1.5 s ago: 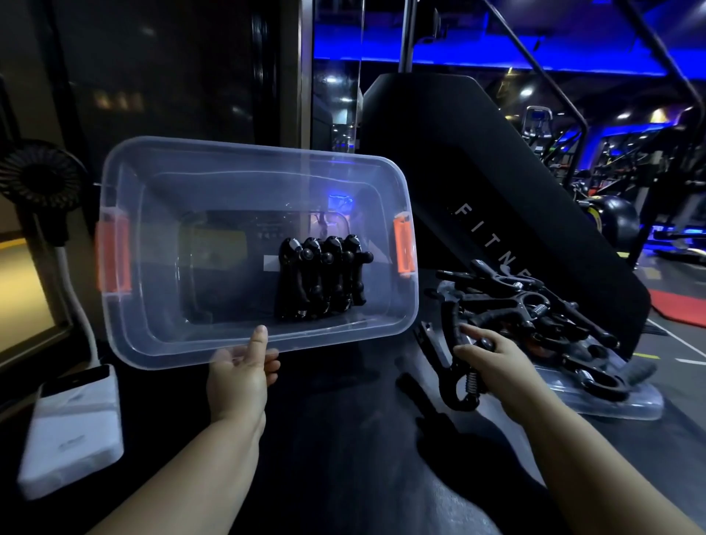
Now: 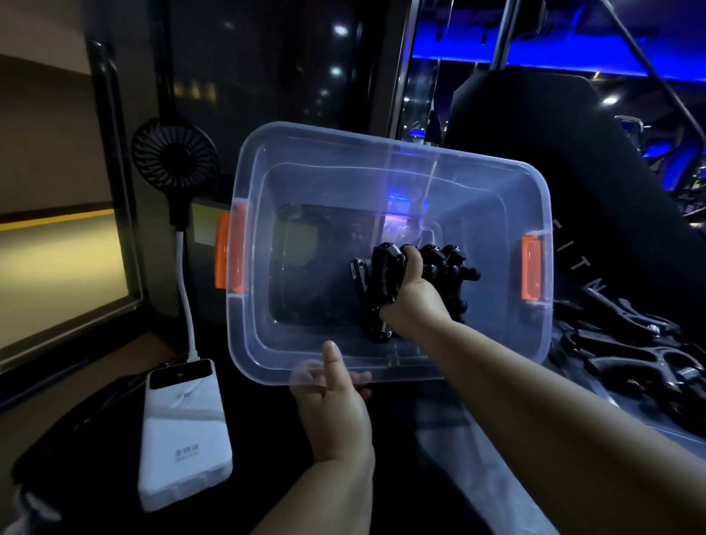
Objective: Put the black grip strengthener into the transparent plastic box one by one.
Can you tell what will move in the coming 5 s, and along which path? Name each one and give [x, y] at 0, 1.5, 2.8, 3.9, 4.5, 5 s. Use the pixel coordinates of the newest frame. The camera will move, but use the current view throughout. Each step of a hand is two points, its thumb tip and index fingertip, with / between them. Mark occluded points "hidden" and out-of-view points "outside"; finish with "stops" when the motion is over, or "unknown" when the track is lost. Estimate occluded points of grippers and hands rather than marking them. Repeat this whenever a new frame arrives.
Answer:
right hand: [391, 307]/[412, 245] [378, 312]/[407, 296] [424, 313]/[442, 259] [605, 384]/[639, 382] [617, 394]/[646, 390] [621, 398]/[637, 387]

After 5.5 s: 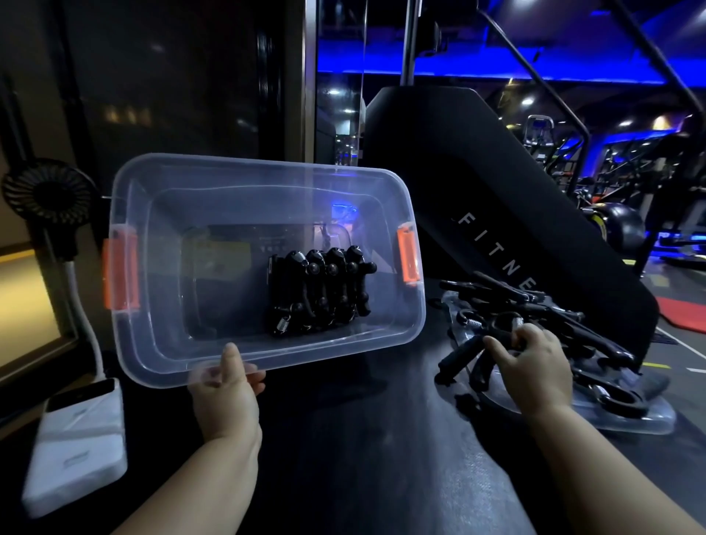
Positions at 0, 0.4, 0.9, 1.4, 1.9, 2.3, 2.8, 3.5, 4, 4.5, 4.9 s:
black grip strengthener: [488, 346] [479, 340] [474, 331] [362, 280] [289, 294] [270, 293] stops
left hand: [224, 344]/[222, 353] [224, 343]/[228, 355] [229, 345]/[232, 358] [229, 347]/[244, 356] [230, 346]/[237, 355] [232, 349]/[241, 361] [234, 349]/[243, 363] [229, 349]/[239, 360] [228, 347]/[236, 355] [226, 344]/[232, 355] [224, 345]/[231, 357]
right hand: [486, 338]/[510, 349] [477, 338]/[503, 308] [474, 324]/[502, 280] [356, 280]/[371, 225] [280, 288]/[286, 243] [262, 289]/[271, 247] [261, 288]/[268, 254] [261, 287]/[267, 247] [271, 275]/[290, 243] [403, 295]/[413, 282] [462, 374]/[488, 362]

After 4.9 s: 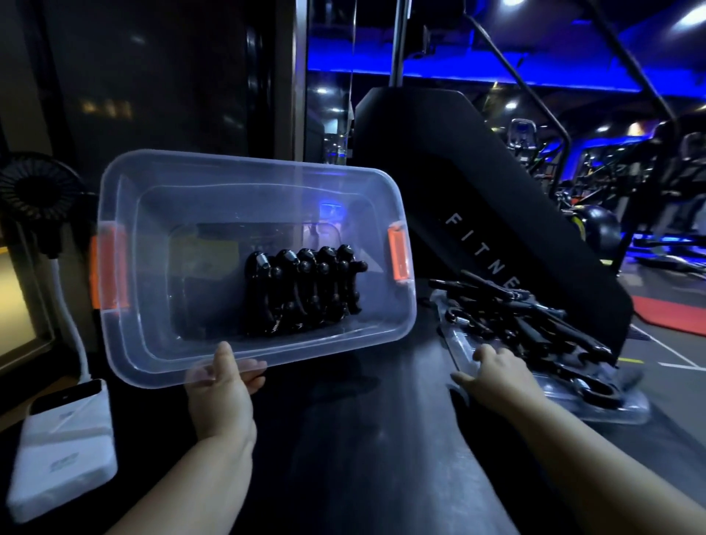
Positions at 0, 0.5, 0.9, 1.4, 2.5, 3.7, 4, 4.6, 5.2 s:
black grip strengthener: [598, 386] [598, 386] [598, 386] [598, 386] [634, 427] [473, 423] [475, 428] [436, 424] [387, 383]
transparent plastic box lid: [532, 362] [530, 363] [534, 373] [536, 384] [533, 377] stops
right hand: [452, 370]/[477, 358] [459, 370]/[483, 363] [458, 385]/[482, 373] [452, 400]/[480, 387] [535, 386]/[554, 392] [433, 403]/[474, 399] [432, 403]/[482, 389] [390, 391]/[411, 365] [363, 343]/[383, 346]

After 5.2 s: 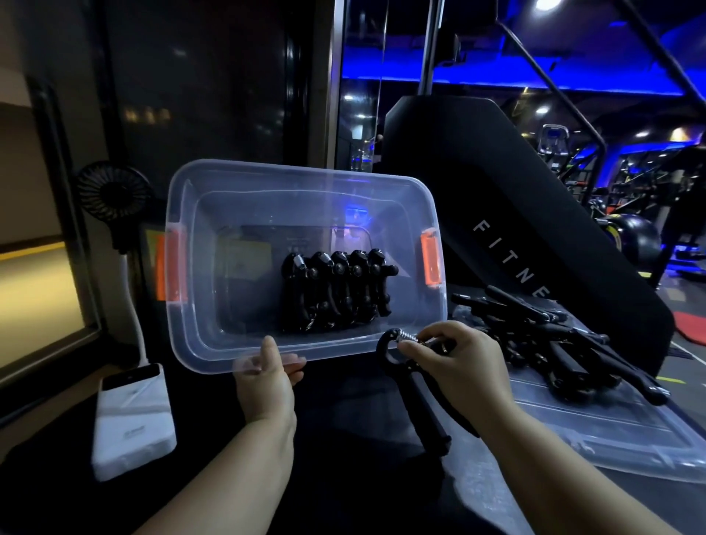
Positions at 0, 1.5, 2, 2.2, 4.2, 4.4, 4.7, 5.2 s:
black grip strengthener: [421, 381] [341, 299] [293, 280] [283, 286] hidden hidden [286, 291] [286, 292]
right hand: [399, 341]/[417, 345] [355, 282]/[372, 279] [294, 297]/[301, 277] [284, 303]/[291, 285] unknown

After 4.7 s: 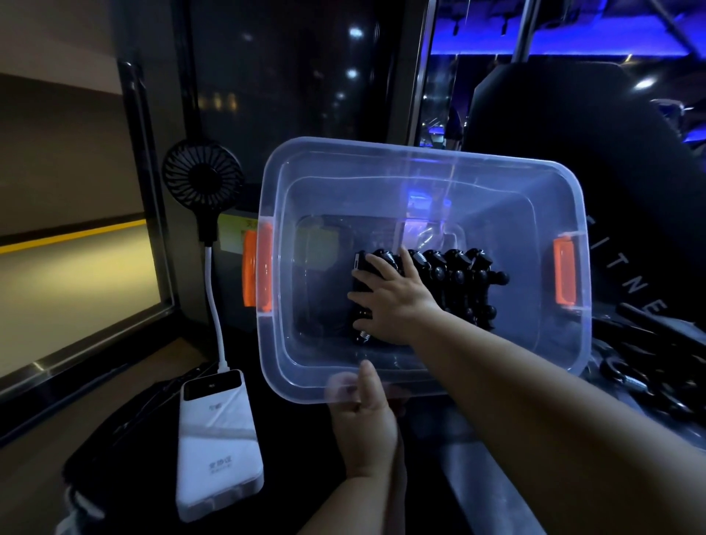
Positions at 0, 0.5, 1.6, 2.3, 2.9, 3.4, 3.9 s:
transparent plastic box with orange latches: [421, 270] [412, 270] [404, 272] stops
black grip strengthener: [682, 337] [682, 337] [691, 344] [673, 359] [663, 369] [678, 396] [629, 429]
left hand: [372, 354]/[369, 380] [361, 358]/[368, 369] [356, 355]/[367, 366] [357, 354]/[366, 365] stops
right hand: [351, 320]/[346, 289] [437, 316]/[439, 304] [661, 351]/[687, 329] [652, 358]/[664, 366] [636, 379]/[696, 356] [644, 384]/outside [604, 473]/[635, 377]

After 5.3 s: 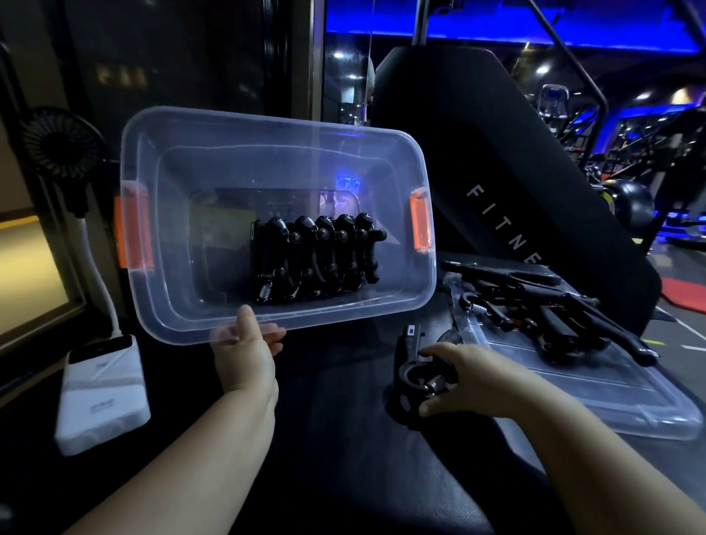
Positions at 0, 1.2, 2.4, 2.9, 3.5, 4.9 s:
black grip strengthener: [421, 373] [369, 269] hidden hidden [250, 259] [250, 259]
right hand: [416, 414]/[415, 344] [385, 267]/[388, 266] unknown

